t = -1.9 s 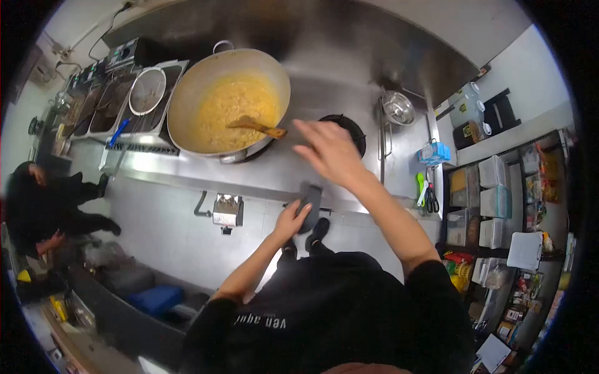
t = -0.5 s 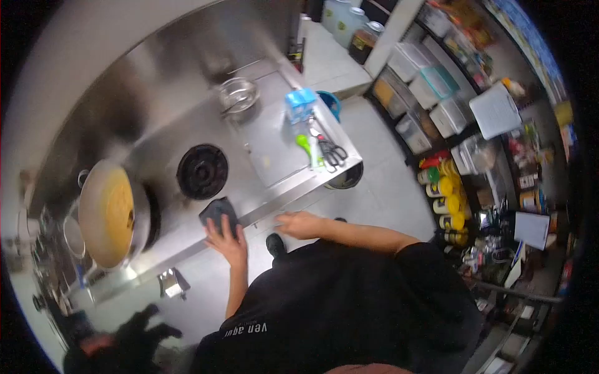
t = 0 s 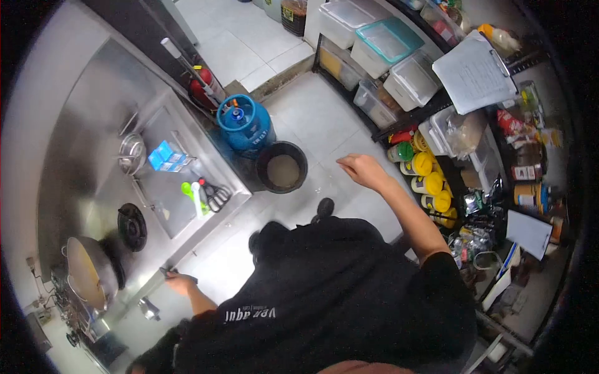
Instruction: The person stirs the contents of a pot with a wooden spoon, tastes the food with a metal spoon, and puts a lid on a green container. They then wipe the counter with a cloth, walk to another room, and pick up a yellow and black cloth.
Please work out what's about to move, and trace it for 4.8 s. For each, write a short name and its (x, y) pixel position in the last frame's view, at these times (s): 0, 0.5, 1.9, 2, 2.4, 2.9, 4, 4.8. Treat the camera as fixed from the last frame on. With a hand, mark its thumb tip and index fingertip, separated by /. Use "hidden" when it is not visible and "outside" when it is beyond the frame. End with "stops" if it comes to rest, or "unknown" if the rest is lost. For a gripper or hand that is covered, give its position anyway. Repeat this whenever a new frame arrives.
gray and yellow cloth: (180, 276) hidden outside outside outside outside outside hidden
left hand: (169, 269)/(168, 274) (291, 165)/(287, 167) outside outside outside outside outside outside
right hand: (344, 163)/(340, 159) (394, 93)/(395, 92) outside outside outside outside outside (92, 9)/(91, 12)

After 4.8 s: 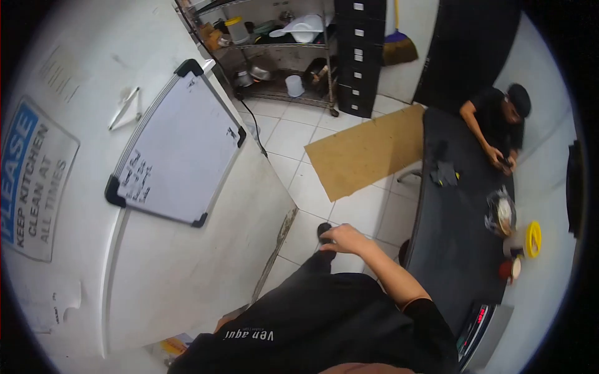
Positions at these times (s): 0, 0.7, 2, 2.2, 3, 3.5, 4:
gray and yellow cloth: hidden hidden (327, 89) (349, 95) (357, 119) (367, 280) outside
gray and yellow cloth: hidden hidden (252, 42) (242, 41) (338, 121) (352, 303) outside
left hand: (244, 315)/(243, 317) (289, 176)/(288, 182) (322, 87)/(324, 97) (344, 94)/(346, 104) (352, 125)/(350, 140) (359, 299)/(356, 307) outside
right hand: (322, 246)/(326, 235) (331, 97)/(327, 95) (253, 43)/(258, 38) (245, 42)/(244, 39) (325, 121)/(332, 133) (357, 290)/(353, 321) outside

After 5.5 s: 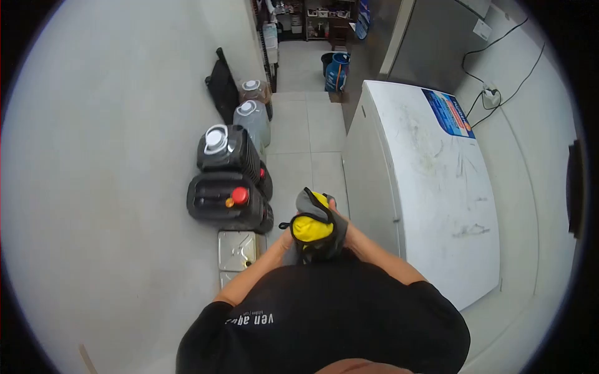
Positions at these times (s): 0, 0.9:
gray and yellow cloth: (310, 223) (298, 47)
gray and yellow cloth: (335, 229) (321, 41)
left hand: (310, 210)/(321, 208) (303, 41)/(295, 48)
right hand: (331, 198)/(306, 207) (315, 35)/(314, 40)

